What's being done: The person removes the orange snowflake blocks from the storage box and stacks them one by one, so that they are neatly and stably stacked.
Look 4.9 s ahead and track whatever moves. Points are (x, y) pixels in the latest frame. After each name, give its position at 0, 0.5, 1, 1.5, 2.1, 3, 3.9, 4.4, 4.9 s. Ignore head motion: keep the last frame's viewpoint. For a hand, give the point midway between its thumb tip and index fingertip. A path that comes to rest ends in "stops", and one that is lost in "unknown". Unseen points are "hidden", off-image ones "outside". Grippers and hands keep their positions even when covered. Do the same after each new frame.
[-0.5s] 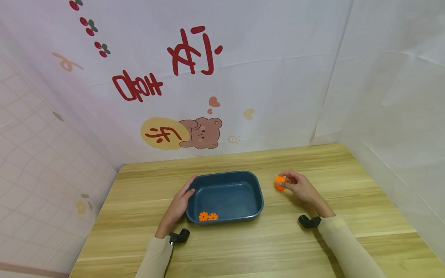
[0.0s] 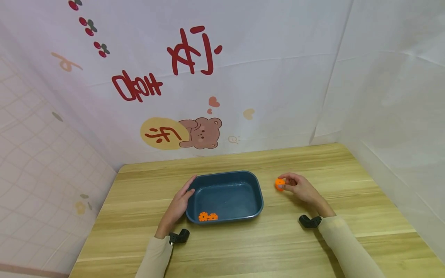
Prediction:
orange snowflake block: (213, 217) (213, 217) (213, 217) (213, 217) (213, 217) (213, 217) (213, 210) (214, 208) (219, 197)
right hand: (281, 185) (281, 186) (280, 185) (267, 176) (219, 196) (211, 215) (213, 213) (215, 210) (215, 201)

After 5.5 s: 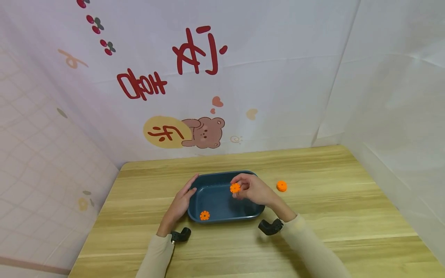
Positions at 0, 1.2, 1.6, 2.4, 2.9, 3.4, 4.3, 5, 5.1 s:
orange snowflake block: (235, 188) (274, 179) (279, 179) (282, 183) (282, 183) (282, 185) stops
right hand: (231, 193) (272, 181) (279, 182) (280, 186) (280, 186) (272, 177) (205, 209) (202, 216) (203, 215)

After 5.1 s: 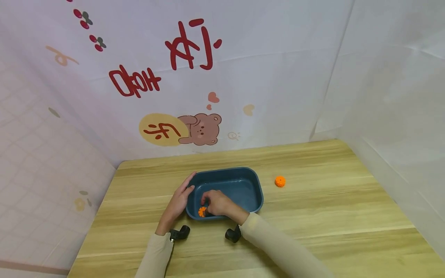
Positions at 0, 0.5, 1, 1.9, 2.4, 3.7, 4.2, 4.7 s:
orange snowflake block: (202, 212) (204, 209) (205, 206) (208, 186) (218, 180) (272, 170) (281, 176) (280, 179)
right hand: (203, 212) (205, 211) (205, 207) (204, 188) (214, 183) (270, 172) (281, 178) (280, 182)

